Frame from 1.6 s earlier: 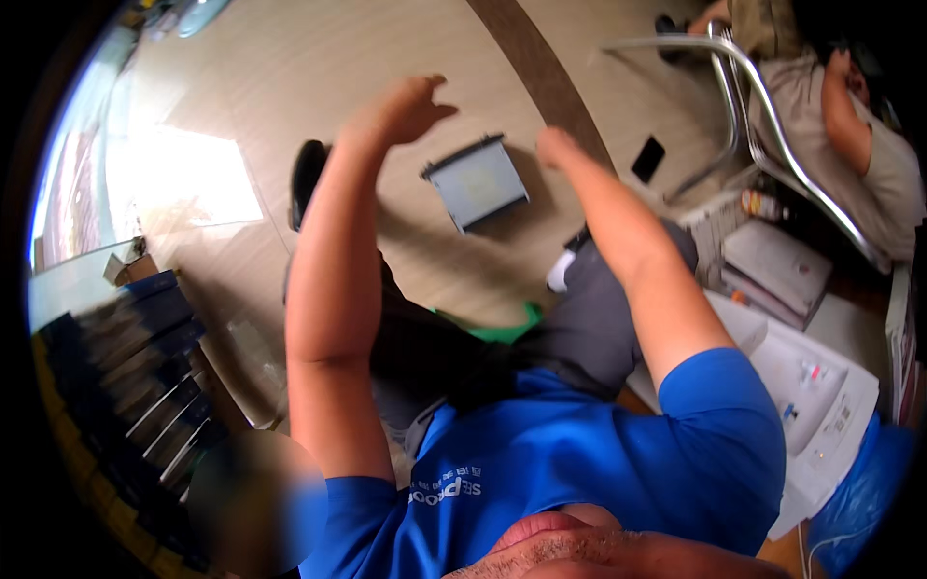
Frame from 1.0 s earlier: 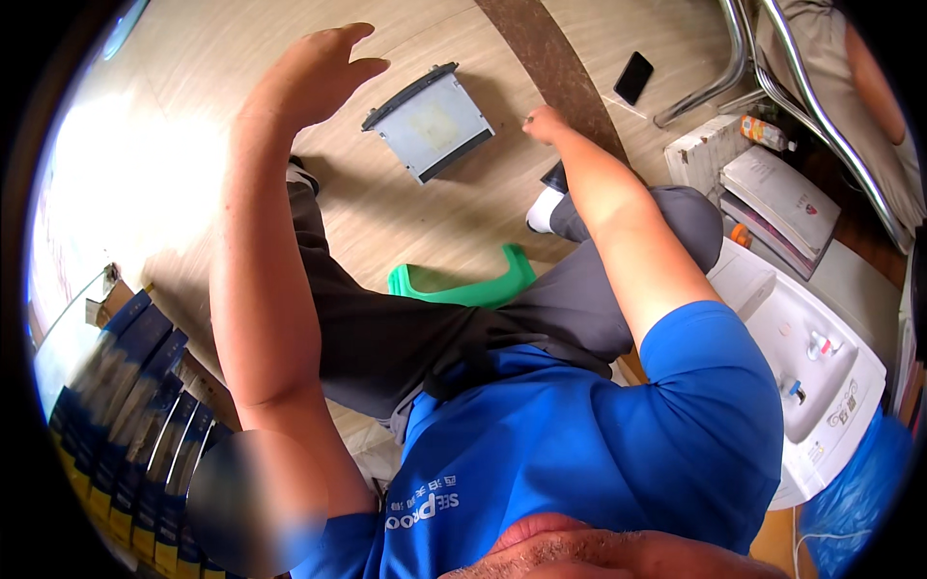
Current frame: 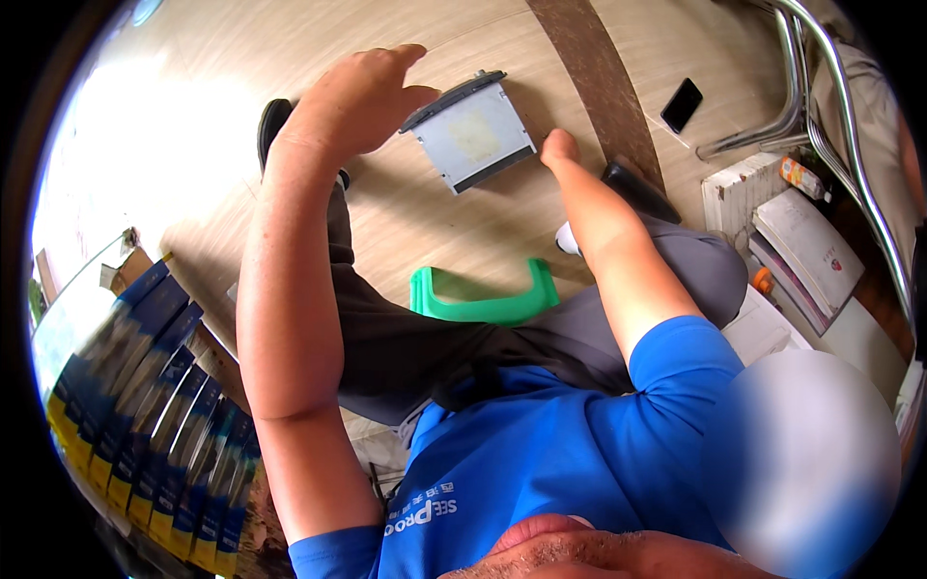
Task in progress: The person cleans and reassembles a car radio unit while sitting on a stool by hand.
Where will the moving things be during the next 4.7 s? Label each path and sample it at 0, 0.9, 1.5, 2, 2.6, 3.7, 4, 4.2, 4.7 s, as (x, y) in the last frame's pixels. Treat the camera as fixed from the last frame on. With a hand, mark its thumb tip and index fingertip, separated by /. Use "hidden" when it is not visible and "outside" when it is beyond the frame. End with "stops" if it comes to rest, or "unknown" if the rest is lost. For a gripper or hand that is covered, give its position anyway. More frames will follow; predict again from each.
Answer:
small green-handled screwdriver: (554, 120) (577, 83) (453, 7) (453, 27) (468, 7) (473, 22) (474, 16) (470, 17) (466, 23)
left hand: (429, 88)/(418, 48) (434, 86)/(415, 65) outside/(434, 16) (417, 10)/(430, 39) outside/(444, 17) outside/(421, 17) outside/(426, 18) outside/(431, 21) outside/(426, 28)
right hand: (554, 140)/(552, 143) (568, 93)/(569, 96) (421, 19)/(414, 8) (436, 31)/(436, 18) (458, 18)/outside (450, 18)/outside (456, 5)/outside (448, 17)/outside (451, 25)/(445, 5)

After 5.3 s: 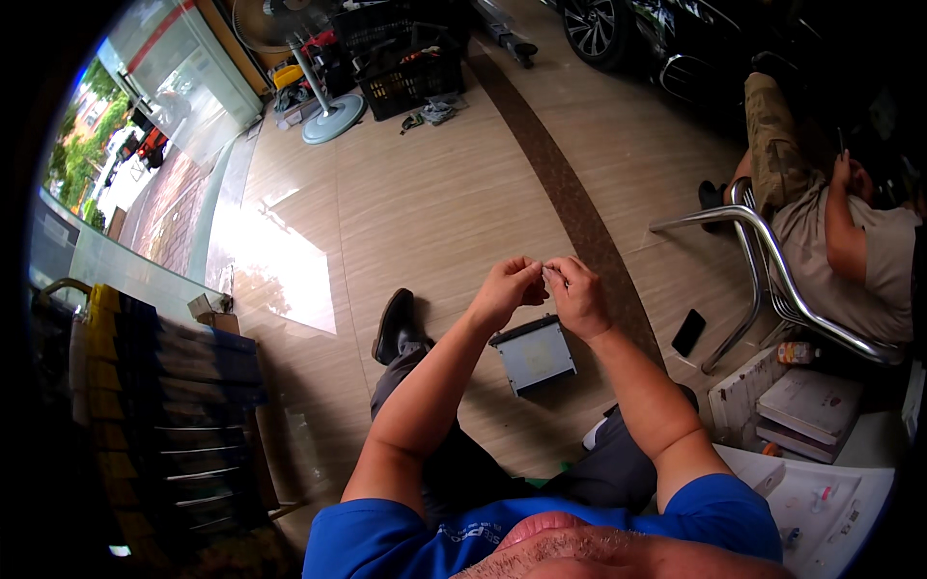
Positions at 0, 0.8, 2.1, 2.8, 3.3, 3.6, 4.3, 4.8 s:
small green-handled screwdriver: (555, 274) (555, 273) (560, 266) (529, 342) (510, 348) (509, 346) (514, 346) (519, 347)
left hand: (536, 260)/(540, 274) (535, 261)/(541, 274) (537, 251)/(540, 261) (511, 262)/(499, 258) (484, 258)/(470, 259) (479, 260)/(465, 262) (488, 260)/(479, 257) (490, 260)/(481, 255)
right hand: (550, 270)/(551, 266) (548, 272)/(550, 268) (554, 267)/(557, 265) (522, 355)/(525, 355) (508, 351)/(513, 349) (510, 352)/(513, 348) (511, 349)/(514, 346) (513, 350)/(521, 352)

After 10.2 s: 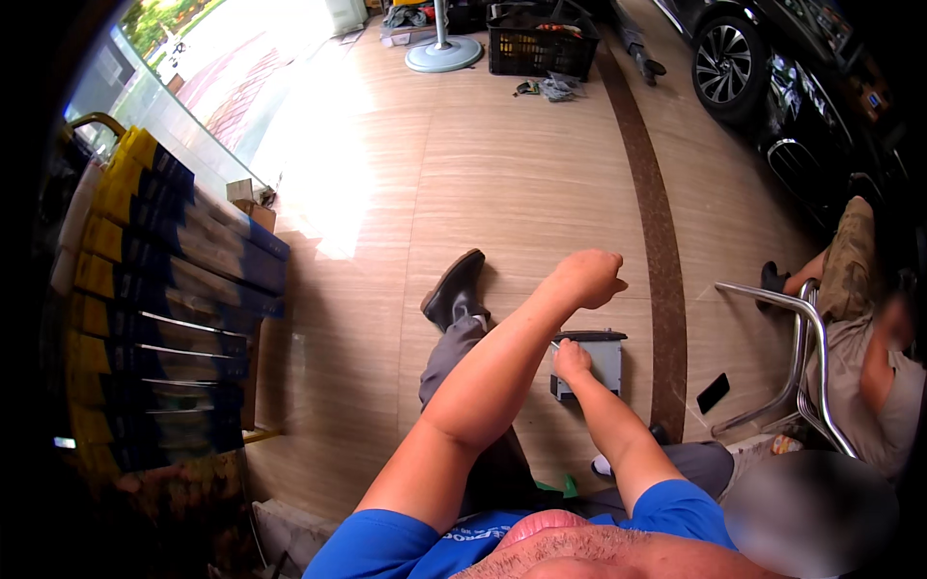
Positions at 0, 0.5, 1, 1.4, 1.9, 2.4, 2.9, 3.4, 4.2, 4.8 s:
small green-handled screwdriver: (555, 345) (556, 344) (612, 333) (629, 304) (662, 293) (677, 297) (587, 353) (578, 349) (572, 352) (568, 350)
right hand: (562, 351)/(567, 347) (559, 352)/(567, 352) (622, 347)/(617, 334) (627, 316)/(629, 302) (661, 300)/(660, 290) (685, 302)/(682, 296) (590, 352)/(590, 349) (583, 353)/(580, 345) (579, 356)/(579, 352) (570, 349)/(565, 346)

